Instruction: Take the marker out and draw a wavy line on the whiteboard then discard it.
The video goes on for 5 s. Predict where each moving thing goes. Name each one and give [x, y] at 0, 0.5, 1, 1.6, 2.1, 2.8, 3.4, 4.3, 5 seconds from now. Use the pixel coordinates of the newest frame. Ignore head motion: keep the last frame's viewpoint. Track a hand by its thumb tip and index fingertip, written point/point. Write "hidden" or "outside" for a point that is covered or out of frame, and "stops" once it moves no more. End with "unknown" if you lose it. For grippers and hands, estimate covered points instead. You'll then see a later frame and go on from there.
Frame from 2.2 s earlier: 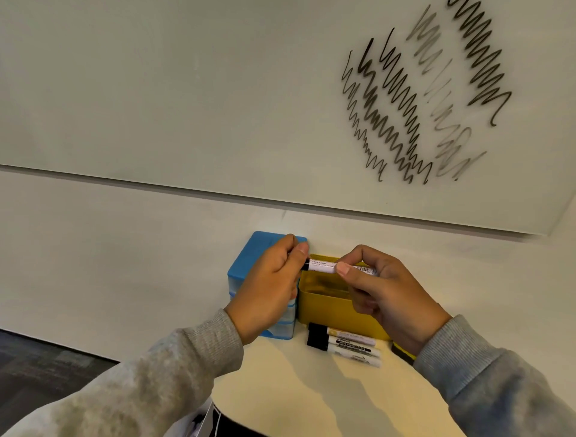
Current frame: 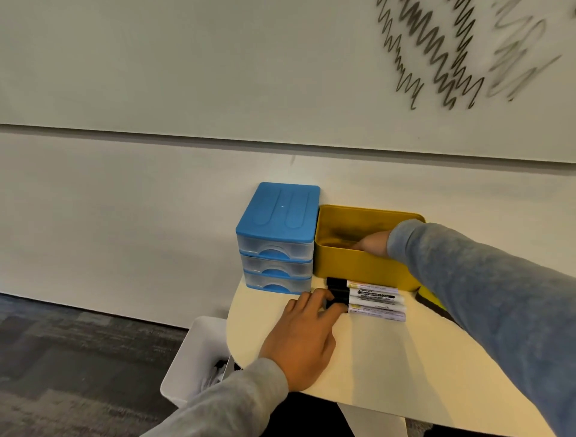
white marker with black cap: [366, 311] [366, 311] [366, 311] [377, 318] [394, 329] [394, 329] [394, 329] hidden hidden
white marker with black cap: hidden hidden [347, 239] [375, 212] [384, 213] [393, 215] [413, 163] [433, 43] outside
left hand: [331, 325]/[347, 301] [331, 328]/[350, 302] [332, 323]/[350, 295] [337, 318]/[354, 288] [355, 276]/[343, 273] [365, 248]/[360, 248] [394, 184]/[375, 231] [320, 10]/[321, 43] outside

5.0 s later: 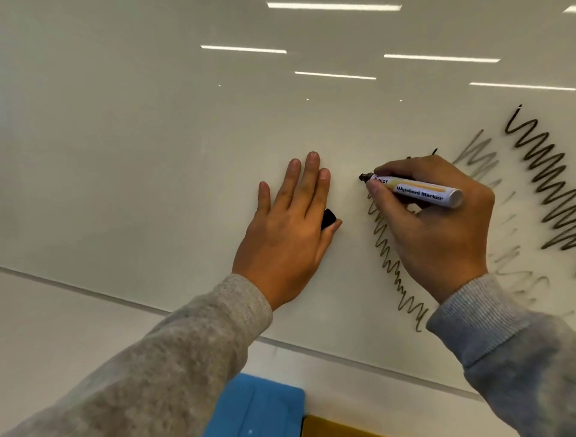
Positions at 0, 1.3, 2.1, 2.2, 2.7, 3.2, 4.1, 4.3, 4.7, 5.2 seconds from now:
white marker with black cap: [411, 188] [387, 239] [398, 244] [409, 232] [415, 260] [415, 275] [420, 309] [430, 315] [445, 311] [469, 361]
left hand: [331, 220]/[317, 174] [326, 225]/[313, 175] [325, 228]/[312, 178] [325, 228]/[312, 177] [323, 228]/[311, 178] [322, 233]/[311, 182] [318, 235]/[308, 184] [320, 235]/[310, 185] [317, 240]/[310, 188] [303, 306]/[299, 254]
right hand: [378, 176]/[381, 171] [359, 228]/[358, 220] [370, 234]/[368, 224] [380, 221]/[379, 213] [382, 250]/[382, 238] [384, 267]/[381, 256] [392, 299]/[387, 287] [400, 307]/[396, 292] [413, 305]/[409, 295] [427, 377]/[474, 321]

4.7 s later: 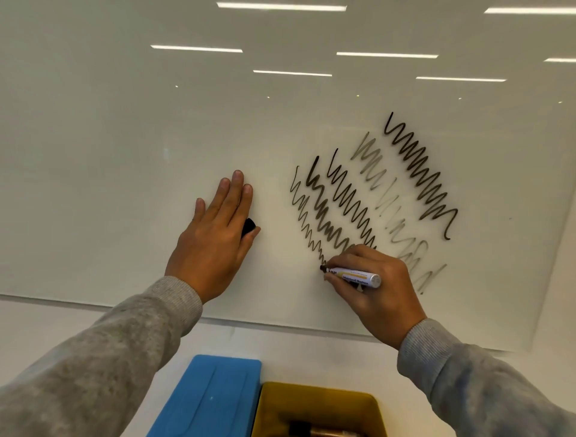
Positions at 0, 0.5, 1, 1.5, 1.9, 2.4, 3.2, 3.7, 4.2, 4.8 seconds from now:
white marker with black cap: [351, 275] [362, 308] outside outside outside outside outside outside outside outside
left hand: [252, 231]/[243, 187] [242, 285]/[239, 243] outside outside outside outside outside outside outside outside
right hand: [329, 273]/[326, 266] [336, 324]/[365, 277] outside/[357, 398] outside/[336, 423] outside/[318, 431] outside outside outside outside outside

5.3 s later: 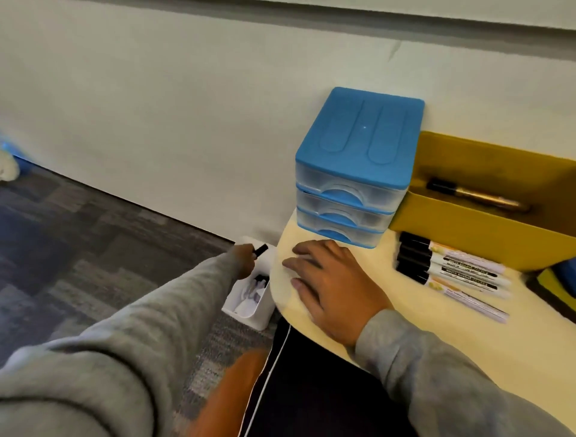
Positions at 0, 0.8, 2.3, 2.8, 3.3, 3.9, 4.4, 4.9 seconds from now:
gold marker with black cap: [477, 196] [477, 196] [467, 193] [494, 168] outside hidden hidden hidden
left hand: [251, 257]/[250, 256] [250, 278]/[244, 268] [444, 168]/[426, 152] [448, 161]/[440, 136] [537, 141]/[492, 145] unknown
right hand: [295, 279]/[287, 265] [295, 278]/[287, 265] [473, 196]/[473, 198] [490, 181]/[490, 169] outside unknown

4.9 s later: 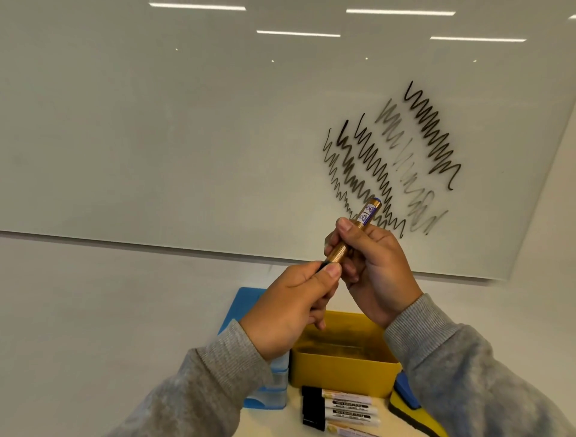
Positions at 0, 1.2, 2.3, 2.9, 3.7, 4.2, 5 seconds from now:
gold marker with black cap: [347, 241] [416, 225] [485, 59] [483, 74] [505, 100] [521, 114] [515, 156]
left hand: [336, 264]/[333, 294] [327, 267]/[305, 292] [407, 64]/[399, 33] [405, 82]/[399, 39] [406, 88]/[400, 40] [408, 88]/[401, 40] [405, 91]/[398, 44]
right hand: [340, 222]/[333, 240] [420, 178]/[437, 207] [464, 60]/[469, 51] [461, 74]/[465, 62] [480, 99]/[485, 91] [493, 112]/[496, 105] [492, 153]/[494, 146]

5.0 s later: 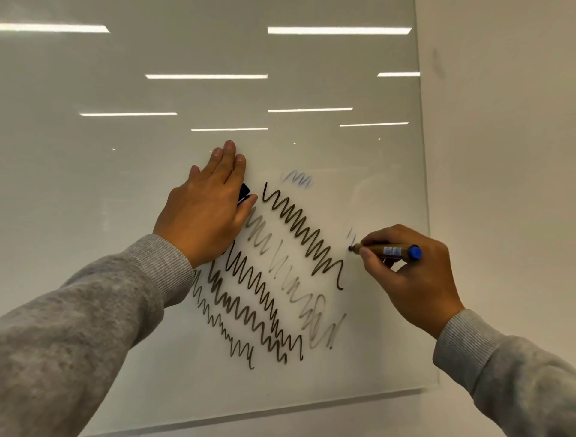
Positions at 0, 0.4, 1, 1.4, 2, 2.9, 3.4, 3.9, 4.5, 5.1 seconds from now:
gold marker with black cap: [385, 250] [402, 265] [353, 265] [237, 354] [142, 423] outside outside outside outside outside
left hand: [255, 195]/[239, 149] [252, 195]/[238, 150] [200, 218]/[203, 194] [90, 374]/[133, 371] outside outside outside outside outside outside
right hand: [363, 249]/[362, 242] [376, 266]/[377, 259] [326, 272]/[365, 233] [207, 362]/[256, 303] [135, 407]/[176, 372] [111, 428]/[147, 397] outside outside outside outside

